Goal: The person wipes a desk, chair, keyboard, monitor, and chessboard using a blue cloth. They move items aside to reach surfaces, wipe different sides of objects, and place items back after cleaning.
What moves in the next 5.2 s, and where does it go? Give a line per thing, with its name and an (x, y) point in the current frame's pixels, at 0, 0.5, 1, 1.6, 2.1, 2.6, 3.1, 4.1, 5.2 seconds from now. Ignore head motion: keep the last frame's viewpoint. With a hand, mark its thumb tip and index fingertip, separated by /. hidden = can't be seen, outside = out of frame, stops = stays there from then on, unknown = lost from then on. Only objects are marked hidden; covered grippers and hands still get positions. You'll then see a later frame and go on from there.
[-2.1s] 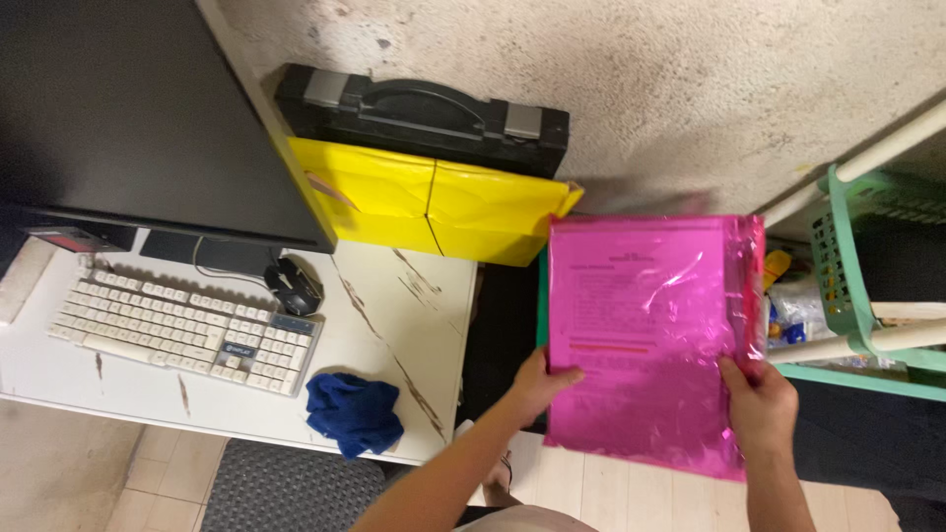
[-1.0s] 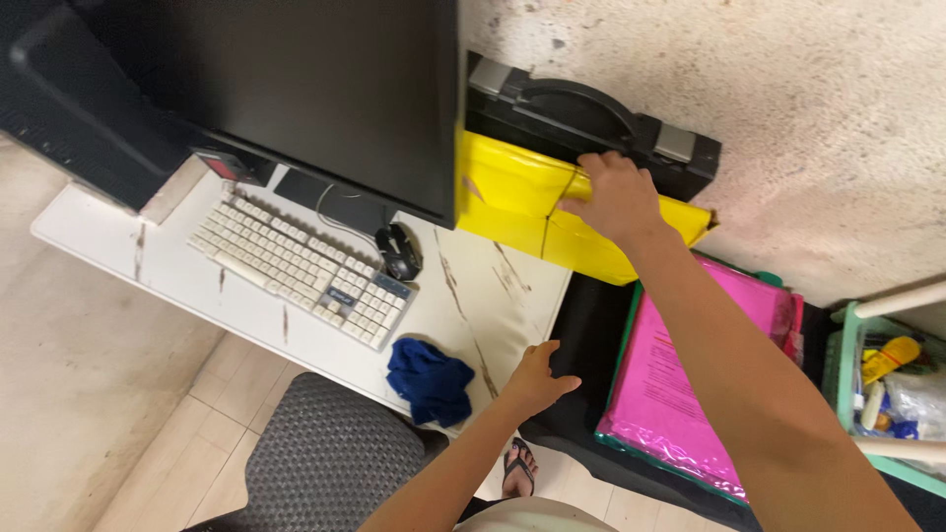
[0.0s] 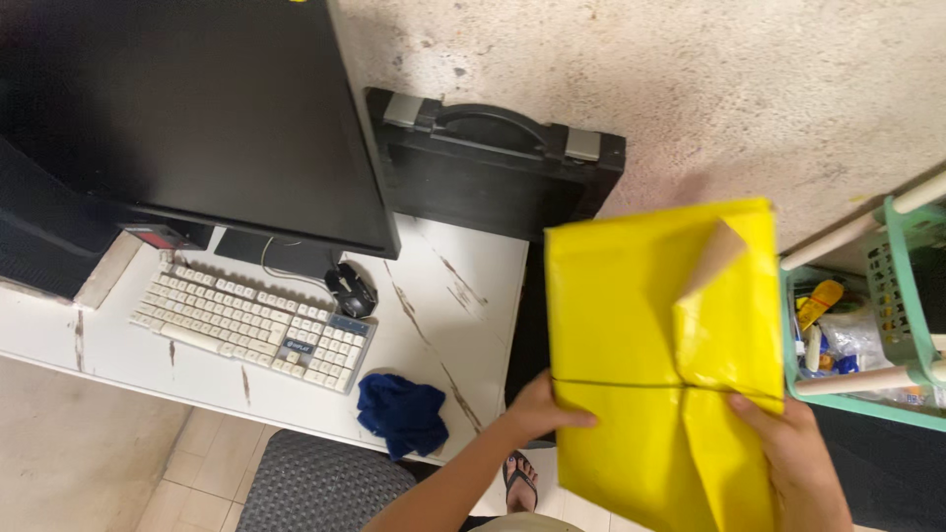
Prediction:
yellow envelope with elastic cord: (668, 369) (690, 356) (690, 351) (697, 515) (697, 515) (697, 515) (697, 515) (697, 515) hidden
black carrying case: (488, 170) (488, 170) (488, 170) (522, 193) (602, 291) (719, 347) (735, 350) hidden hidden
blue cloth: (402, 412) (402, 412) (402, 412) (402, 412) (402, 412) (402, 412) (402, 412) (381, 374) (293, 460)
black woven plastic chair: (322, 488) (322, 488) (322, 488) (322, 488) (322, 488) (322, 488) (322, 488) (322, 488) outside
left hand: (594, 421)/(580, 372) (637, 382)/(599, 356) (636, 369)/(589, 335) (538, 372)/(518, 353) (537, 339)/(521, 342) (647, 371)/(621, 349) (670, 367)/(625, 332) outside outside
right hand: (730, 395)/(722, 386) (726, 353)/(726, 354) (705, 303)/(745, 273) (512, 157)/(534, 131) (624, 219)/(648, 215) (839, 332)/(832, 351) (826, 328)/(822, 348) (429, 384)/(428, 348) (370, 447)/(348, 430)

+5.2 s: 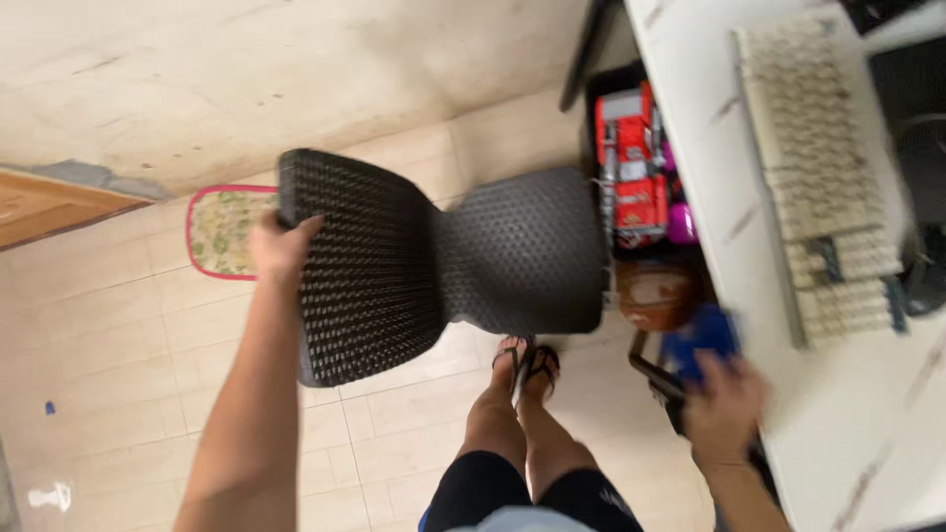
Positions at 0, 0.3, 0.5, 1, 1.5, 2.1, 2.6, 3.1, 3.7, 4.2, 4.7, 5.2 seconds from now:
blue cloth: (701, 343) (505, 295) (466, 277) (633, 275) (490, 210) (492, 174) (455, 206) (424, 253) (338, 260) (426, 340) (354, 337) (454, 289)
black woven plastic chair: (443, 266) (422, 237) (408, 214) (395, 192) (386, 167) (382, 173) (375, 204) (367, 214) (358, 213) (413, 230) (430, 245) (504, 198)
left hand: (315, 216)/(298, 215) (298, 181)/(282, 189) (293, 173)/(278, 181) (309, 164)/(299, 174) (301, 157)/(294, 168) (302, 161)/(295, 174) (277, 160)/(297, 173) (274, 167)/(295, 175) (367, 245)/(393, 219) (302, 194)/(253, 150) (299, 206)/(290, 182) (405, 135)/(389, 116)
right hand: (691, 378)/(704, 352) (518, 317)/(516, 293) (483, 305)/(470, 282) (639, 301)/(646, 281) (515, 229)/(519, 232) (531, 217)/(514, 176) (499, 233)/(508, 198) (433, 262)/(435, 265) (429, 288)/(433, 266) (454, 314)/(451, 312) (373, 337)/(371, 312) (484, 287)/(478, 276)

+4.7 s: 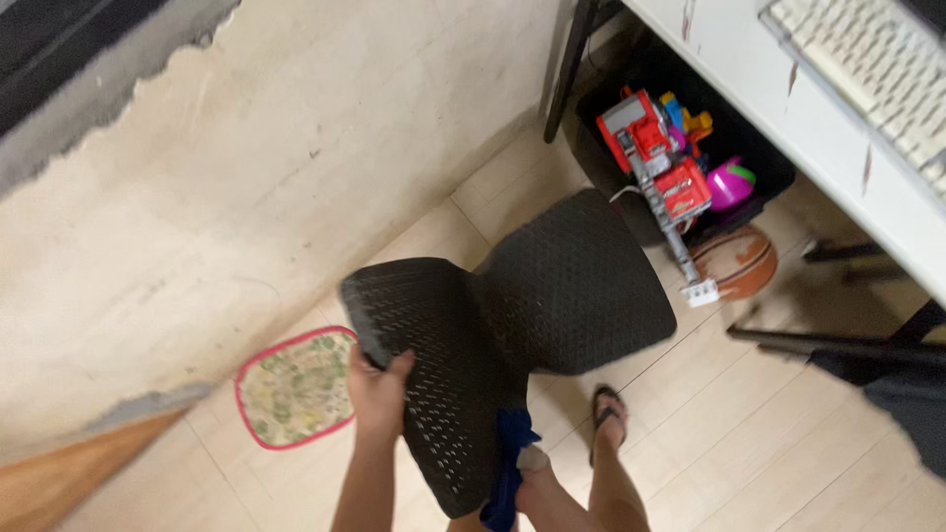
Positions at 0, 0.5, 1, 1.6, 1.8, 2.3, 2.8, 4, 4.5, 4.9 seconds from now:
blue cloth: (508, 461) (562, 366) (763, 403) outside outside outside outside outside outside outside
black woven plastic chair: (500, 332) (532, 257) (528, 248) stops
left hand: (410, 360)/(386, 340) (474, 249)/(450, 238) (508, 253)/(452, 220) outside outside outside outside outside outside outside
right hand: (508, 450)/(492, 427) (574, 348)/(560, 341) (779, 388)/(746, 367) outside outside outside outside outside outside outside

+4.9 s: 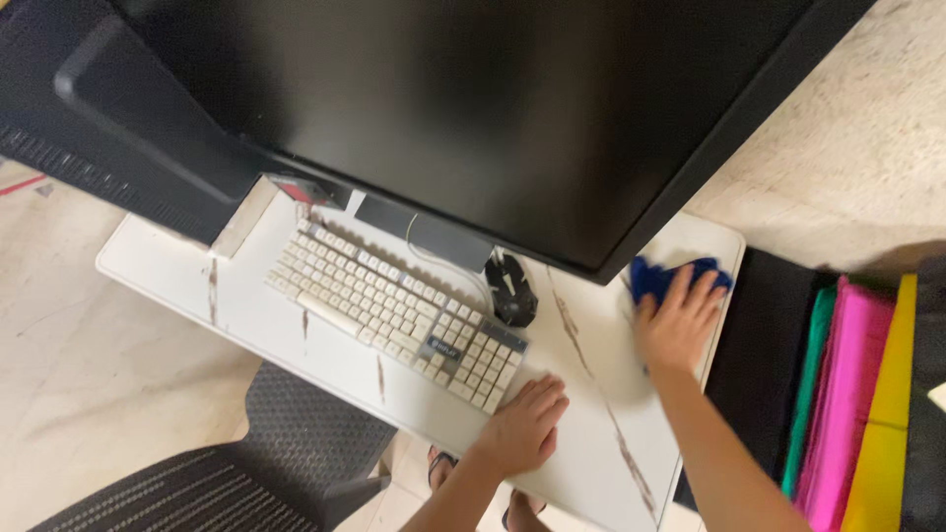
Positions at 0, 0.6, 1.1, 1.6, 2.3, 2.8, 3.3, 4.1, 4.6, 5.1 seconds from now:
black carrying case: (928, 406) (928, 406) (928, 406) (928, 406) (928, 406) (928, 406) (928, 406) (928, 406) (928, 406) (897, 409)
blue cloth: (673, 284) (532, 284) (557, 294) (583, 304) (499, 436) (586, 414) (621, 421) (564, 389) (620, 393) (686, 399)
black wired mouse: (510, 288) (493, 275) (450, 280) (515, 275) (500, 277) (540, 335) (528, 340) (498, 343) stops
white keyboard: (396, 315) (396, 315) (396, 315) (396, 315) (396, 315) (396, 315) (369, 315) (342, 273) (411, 257) (411, 257)
left hand: (550, 430)/(562, 403) (522, 296)/(491, 247) (443, 283)/(430, 239) (527, 281)/(523, 247) (507, 298)/(512, 255) (536, 370)/(535, 323) (417, 361)/(429, 306) (400, 313)/(410, 265) (614, 387)/(623, 347) (891, 375)/(806, 311)
right hand: (643, 293)/(684, 264) (535, 300)/(557, 268) (491, 239)/(497, 227) (564, 350)/(573, 318) (516, 488)/(487, 454) (598, 452)/(575, 423) (520, 341)/(550, 305) (545, 409)/(539, 376) (613, 418)/(636, 385) outside

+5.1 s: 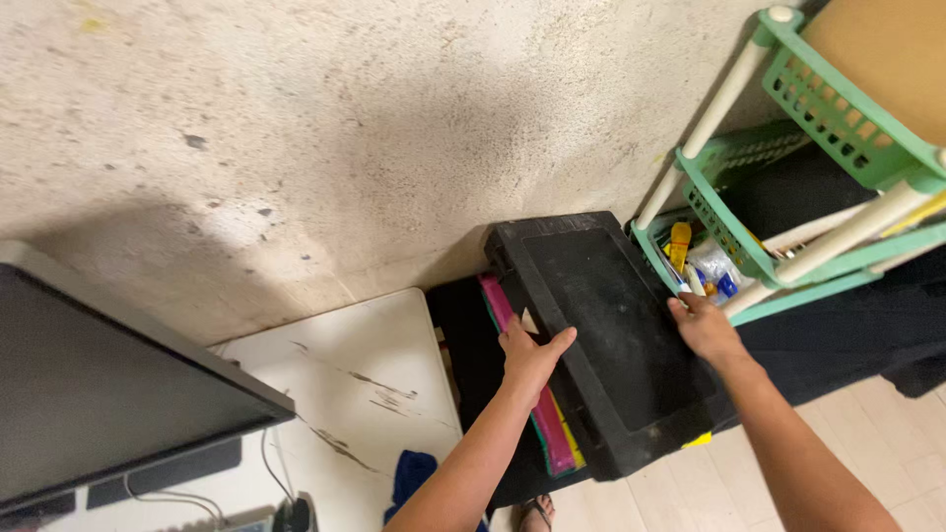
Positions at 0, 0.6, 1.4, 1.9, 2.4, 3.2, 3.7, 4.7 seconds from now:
yellow envelope with elastic cord: (571, 440) (571, 440) (571, 440) (571, 440) (571, 440) (571, 440) (571, 440) (594, 328)
black carrying case: (613, 340) (615, 314) (508, 343) (402, 322) (361, 322) (350, 282) (361, 259) (383, 247)
left hand: (571, 335)/(514, 318) (555, 328)/(533, 310) (473, 383)/(406, 353) (409, 311)/(313, 224) (378, 324)/(297, 213) (368, 289)/(298, 206) (382, 258)/(323, 191) (402, 243)/(364, 199)
right hand: (673, 302)/(682, 298) (666, 254)/(656, 272) (463, 259)/(471, 260) (349, 271)/(355, 258) (335, 278)/(338, 260) (329, 262)/(317, 250) (438, 230)/(434, 202) (668, 336)/(673, 326)

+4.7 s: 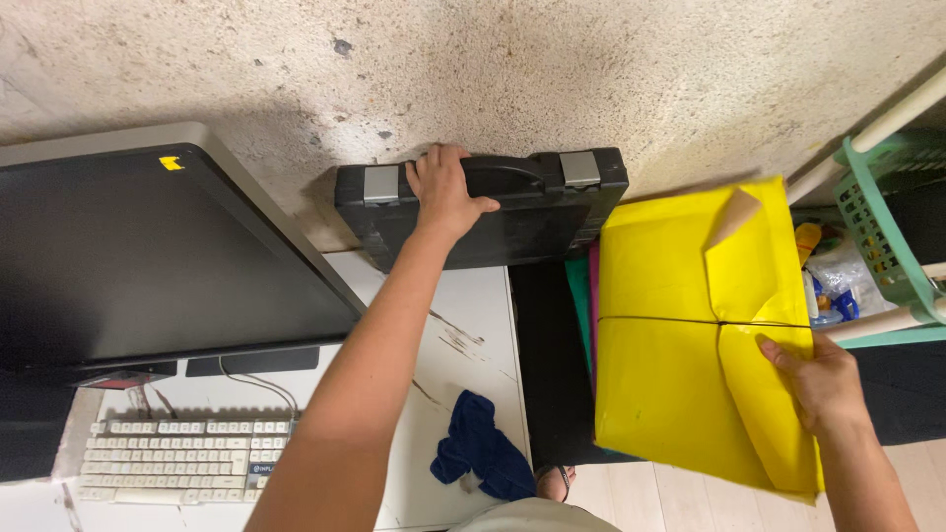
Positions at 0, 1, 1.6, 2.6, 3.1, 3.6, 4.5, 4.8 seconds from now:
pink plastic folder: (594, 303) (594, 303) (594, 303) (702, 332) (698, 346) (684, 352) (605, 223) (524, 216)
yellow envelope with elastic cord: (704, 332) (720, 332) (580, 362) (505, 293) (505, 306) (511, 308) (518, 314) (520, 293)
left hand: (495, 205)/(463, 153) (495, 199)/(465, 144) (491, 193)/(464, 143) (464, 275)/(468, 250) (464, 290)/(466, 273) (467, 298)/(473, 277) (493, 290)/(494, 291) (477, 262)/(474, 265)
right hand: (766, 344)/(772, 334) (802, 321)/(812, 309) (623, 331)/(604, 313) (748, 275)/(781, 278) (719, 301)/(751, 287) (694, 324)/(729, 291) (510, 240)/(499, 225) (456, 244)/(450, 203)

